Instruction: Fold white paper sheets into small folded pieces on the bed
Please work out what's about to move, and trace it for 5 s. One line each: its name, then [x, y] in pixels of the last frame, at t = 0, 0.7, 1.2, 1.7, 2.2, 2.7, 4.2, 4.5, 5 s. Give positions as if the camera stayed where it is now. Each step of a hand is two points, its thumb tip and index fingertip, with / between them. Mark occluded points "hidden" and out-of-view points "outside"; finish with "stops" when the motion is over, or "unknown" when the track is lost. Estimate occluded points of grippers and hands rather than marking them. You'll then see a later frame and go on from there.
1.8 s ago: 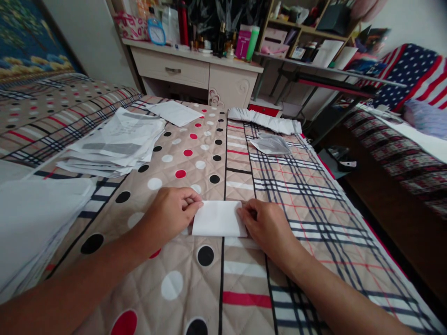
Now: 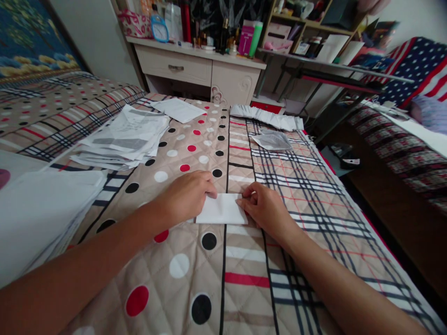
folded white paper sheet: [222, 208] [229, 209] [235, 215] [222, 209] [222, 211] [220, 207] [215, 151] [217, 152] [211, 156]
left hand: [202, 193]/[216, 199] [224, 200]/[214, 192] [224, 192]/[207, 161] [215, 191]/[214, 189] [225, 266]/[221, 205] [214, 212]/[211, 170] [211, 157]/[202, 179] [219, 162]/[213, 178] [224, 173]/[223, 175]
right hand: [242, 200]/[244, 199] [243, 200]/[248, 202] [176, 210]/[190, 168] [225, 195]/[228, 172] [228, 198]/[232, 178] [223, 199]/[228, 188] [246, 163]/[242, 178] [228, 163]/[230, 178] [224, 168]/[226, 185]

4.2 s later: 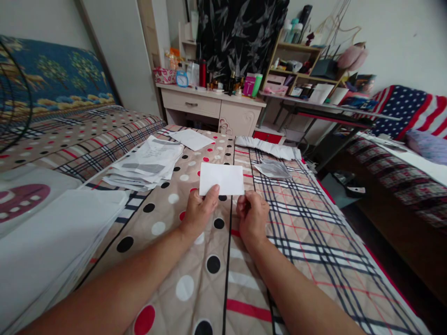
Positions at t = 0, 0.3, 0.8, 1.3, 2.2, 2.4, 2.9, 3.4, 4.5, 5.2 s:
folded white paper sheet: [221, 180] [224, 181] [218, 183] [230, 183] [235, 185] [236, 186] [226, 183] [224, 185] [224, 193] [206, 176]
left hand: [218, 185]/[209, 204] [225, 190]/[219, 203] [228, 199]/[228, 200] [216, 197]/[214, 205] [230, 195]/[225, 211] [228, 195]/[224, 211] [231, 197]/[225, 205] [221, 202]/[219, 210] [220, 197]/[214, 203] [222, 190]/[213, 202]
right hand: [248, 191]/[244, 204] [232, 191]/[233, 203] [228, 195]/[230, 209] [238, 193]/[242, 210] [231, 191]/[236, 204] [238, 190]/[244, 207] [241, 189]/[240, 208] [238, 191]/[241, 212] [243, 189]/[241, 196] [255, 183]/[251, 194]

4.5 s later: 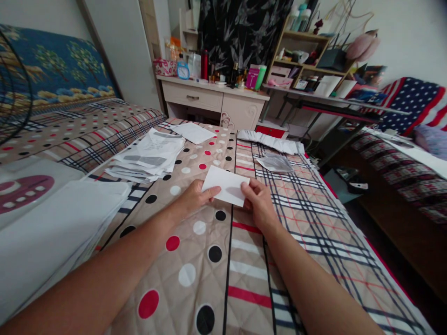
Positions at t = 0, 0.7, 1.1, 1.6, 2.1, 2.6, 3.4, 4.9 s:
folded white paper sheet: [226, 185] [208, 168] [217, 174] [234, 176] [235, 183] [230, 189] [227, 210] [230, 206]
left hand: [223, 189]/[217, 195] [225, 182]/[216, 194] [229, 185]/[228, 192] [209, 171]/[207, 168] [233, 204]/[229, 206] [214, 196]/[230, 190] [210, 238]/[226, 238] [199, 210]/[206, 223]
right hand: [246, 180]/[243, 189] [259, 175]/[254, 186] [240, 180]/[235, 190] [243, 185]/[243, 184] [247, 185]/[249, 181] [254, 190]/[246, 180] [249, 214]/[240, 211] [255, 220]/[241, 218]

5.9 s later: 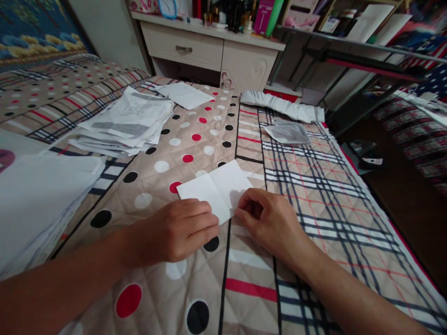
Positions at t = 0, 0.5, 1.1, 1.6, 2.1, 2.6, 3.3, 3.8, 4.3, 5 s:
folded white paper sheet: [215, 192] [217, 192] [219, 192] [223, 189] [226, 189] [225, 188] [228, 186] [228, 188] [223, 189] [224, 190]
left hand: [213, 232]/[220, 233] [204, 225]/[215, 226] [214, 214]/[212, 215] [215, 199]/[205, 203] [220, 217]/[218, 210] [222, 207]/[218, 205] [225, 214]/[229, 217] [222, 213]/[230, 218] [219, 210]/[216, 209] [211, 200]/[190, 205]

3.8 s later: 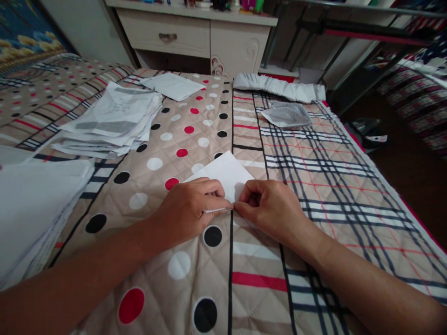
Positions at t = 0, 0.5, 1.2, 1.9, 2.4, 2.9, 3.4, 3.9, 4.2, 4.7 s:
left hand: [222, 205]/[232, 209] [219, 202]/[216, 201] [210, 193]/[188, 199] [210, 191]/[191, 199] [211, 192]/[194, 190] [211, 192]/[208, 194] [226, 204]/[215, 196] [225, 203]/[225, 197] [223, 198]/[223, 191] [211, 196]/[210, 184]

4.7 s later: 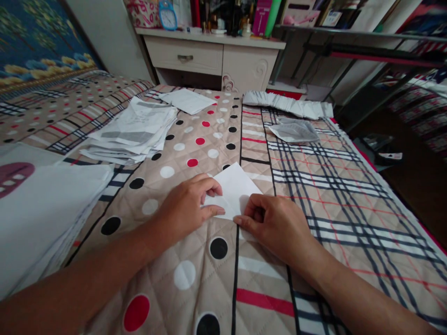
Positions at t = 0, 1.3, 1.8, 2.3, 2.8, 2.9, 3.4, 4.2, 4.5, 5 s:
folded white paper sheet: [233, 192] [222, 196] [239, 203] [240, 219] [236, 207] [235, 207] [234, 205] stops
left hand: [218, 207]/[217, 195] [215, 241]/[228, 215] [226, 224]/[224, 223] [223, 221]/[233, 212] [221, 229]/[230, 213] [220, 228]/[231, 215] [216, 224]/[233, 215] [214, 223]/[233, 223] stops
right hand: [237, 217]/[248, 221] [247, 193]/[250, 180] [255, 190]/[250, 176] [276, 257]/[260, 237] [257, 237]/[253, 241] [255, 227]/[254, 234] [252, 217]/[256, 224] [246, 212]/[254, 222] stops

